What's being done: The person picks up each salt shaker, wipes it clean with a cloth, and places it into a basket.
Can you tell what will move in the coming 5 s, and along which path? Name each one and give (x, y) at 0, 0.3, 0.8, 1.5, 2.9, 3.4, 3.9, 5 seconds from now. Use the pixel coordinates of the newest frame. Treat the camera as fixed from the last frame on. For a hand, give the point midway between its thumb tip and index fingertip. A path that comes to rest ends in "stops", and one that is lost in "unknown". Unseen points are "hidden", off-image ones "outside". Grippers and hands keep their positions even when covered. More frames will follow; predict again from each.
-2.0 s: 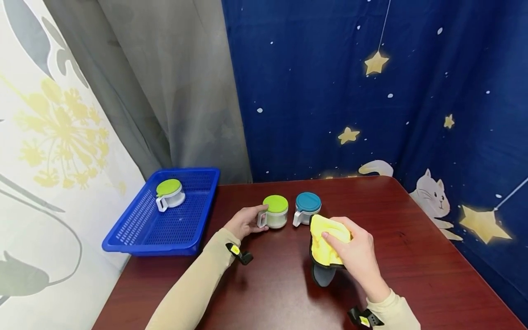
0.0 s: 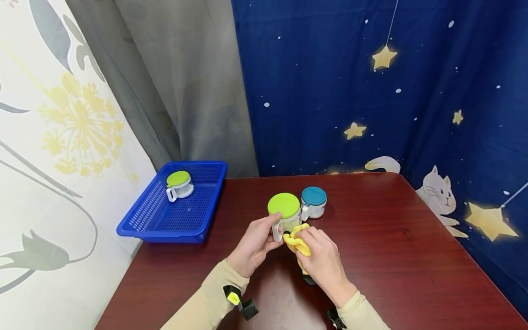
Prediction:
green-lidded salt shaker: (285, 212) (284, 212) (278, 220) (280, 220) (275, 225) stops
left hand: (278, 218) (276, 220) (272, 230) (266, 231) (263, 232) (262, 232) (261, 230) (265, 228)
right hand: (293, 244) (292, 243) (296, 230) (298, 241) (298, 224) (301, 228) (301, 232) (301, 225)

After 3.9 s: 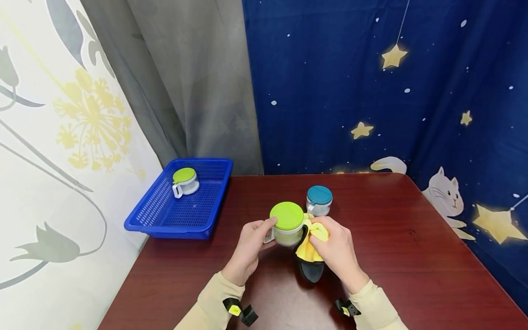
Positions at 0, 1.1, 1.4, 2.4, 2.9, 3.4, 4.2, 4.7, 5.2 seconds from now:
green-lidded salt shaker: (287, 223) (286, 226) (286, 232) (287, 232) (285, 236) (288, 244) (286, 238) (285, 241) (288, 250)
right hand: (306, 230) (307, 224) (309, 218) (308, 233) (307, 230) (309, 222) (306, 235) (306, 234) (307, 226)

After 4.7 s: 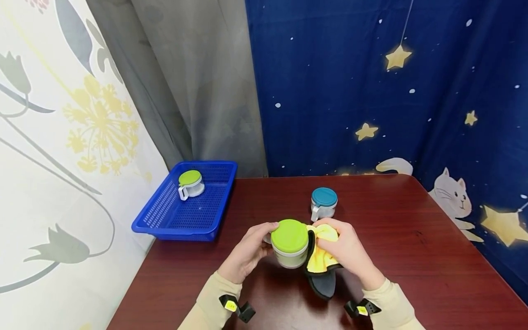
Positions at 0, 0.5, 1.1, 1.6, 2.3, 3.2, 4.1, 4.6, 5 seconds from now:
green-lidded salt shaker: (290, 243) (293, 252) (296, 263) (290, 249) (285, 226) (285, 219) (289, 218) (291, 222) (287, 219)
yellow and gray cloth: (322, 254) (325, 248) (325, 250) (321, 259) (313, 249) (307, 240) (309, 225) (311, 224) (306, 227)
left hand: (275, 230) (280, 236) (285, 242) (278, 231) (268, 220) (273, 230) (282, 234) stops
right hand: (311, 236) (311, 228) (307, 233) (302, 239) (307, 232) (301, 229) (299, 215) (303, 210) (297, 218)

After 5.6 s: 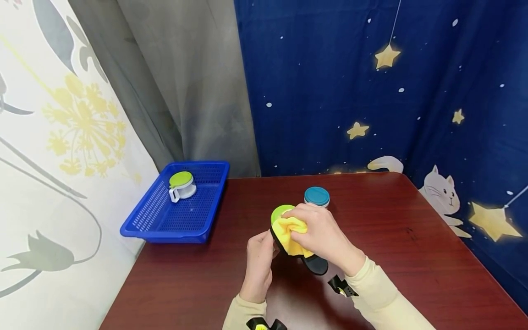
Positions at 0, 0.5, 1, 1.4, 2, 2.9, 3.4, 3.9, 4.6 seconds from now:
green-lidded salt shaker: (280, 214) (277, 222) (286, 228) (288, 226) (292, 227) (282, 230) (282, 240) (287, 232) (287, 232)
yellow and gray cloth: (292, 236) (294, 229) (303, 221) (303, 214) (312, 202) (289, 212) (283, 223) (295, 210) (293, 214)
right hand: (282, 226) (286, 218) (296, 206) (297, 205) (309, 198) (282, 218) (275, 226) (287, 212) (284, 216)

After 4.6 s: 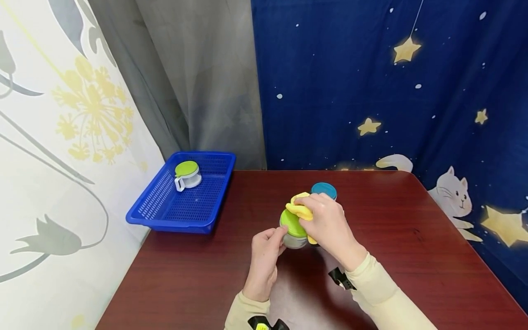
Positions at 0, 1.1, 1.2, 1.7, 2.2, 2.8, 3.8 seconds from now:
green-lidded salt shaker: (294, 227) (295, 232) (296, 232) (296, 230) (292, 238) (292, 240) (257, 191)
yellow and gray cloth: (301, 210) (298, 214) (301, 210) (301, 209) (291, 219) (290, 218) (329, 216)
left hand: (279, 237) (282, 241) (282, 242) (280, 239) (282, 238) (281, 242) (237, 193)
right hand: (292, 212) (289, 213) (293, 209) (295, 208) (281, 220) (282, 217) (321, 200)

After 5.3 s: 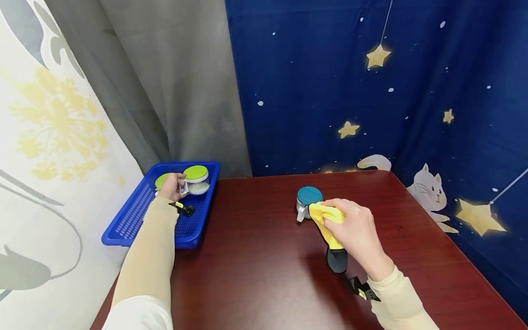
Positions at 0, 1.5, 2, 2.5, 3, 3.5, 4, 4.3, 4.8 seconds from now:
blue-lidded salt shaker: (309, 201) (309, 201) (309, 201) (309, 201) (309, 201) (309, 201) (318, 204) (318, 205) (321, 208)
yellow and gray cloth: (329, 229) (331, 234) (334, 236) (338, 238) (340, 239) (338, 243) (341, 247) (341, 249) (333, 242)
left hand: (180, 177) (178, 188) (176, 178) (206, 164) (251, 182) (291, 204) (303, 206) (303, 205) (300, 211)
right hand: (320, 213) (322, 219) (325, 219) (330, 220) (331, 222) (330, 227) (332, 230) (332, 231) (323, 227)

